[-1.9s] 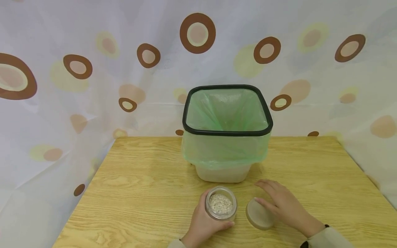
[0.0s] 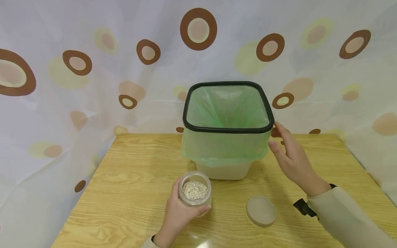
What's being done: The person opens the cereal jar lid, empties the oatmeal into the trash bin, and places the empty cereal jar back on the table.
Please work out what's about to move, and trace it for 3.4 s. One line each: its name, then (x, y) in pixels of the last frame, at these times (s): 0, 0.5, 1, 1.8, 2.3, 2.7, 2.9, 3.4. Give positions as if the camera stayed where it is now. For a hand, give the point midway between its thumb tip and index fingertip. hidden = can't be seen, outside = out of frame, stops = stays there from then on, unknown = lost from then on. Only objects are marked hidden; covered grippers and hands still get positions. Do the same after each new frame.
clear cereal jar: (195, 192) (194, 186) (189, 181) (179, 173) (174, 167) (170, 160) (168, 155) (161, 147)
left hand: (202, 188) (201, 182) (198, 177) (188, 168) (183, 163) (179, 156) (178, 152) (172, 145)
right hand: (273, 130) (272, 118) (265, 108) (266, 104) stops

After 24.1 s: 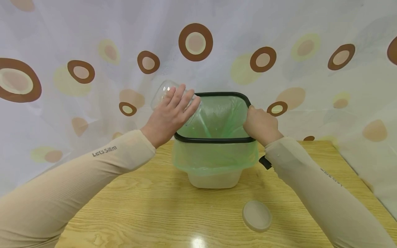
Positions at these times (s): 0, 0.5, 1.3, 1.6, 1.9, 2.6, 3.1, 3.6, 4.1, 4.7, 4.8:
left hand: (193, 104) (194, 104) (196, 106) (197, 106) (197, 105) (199, 105) stops

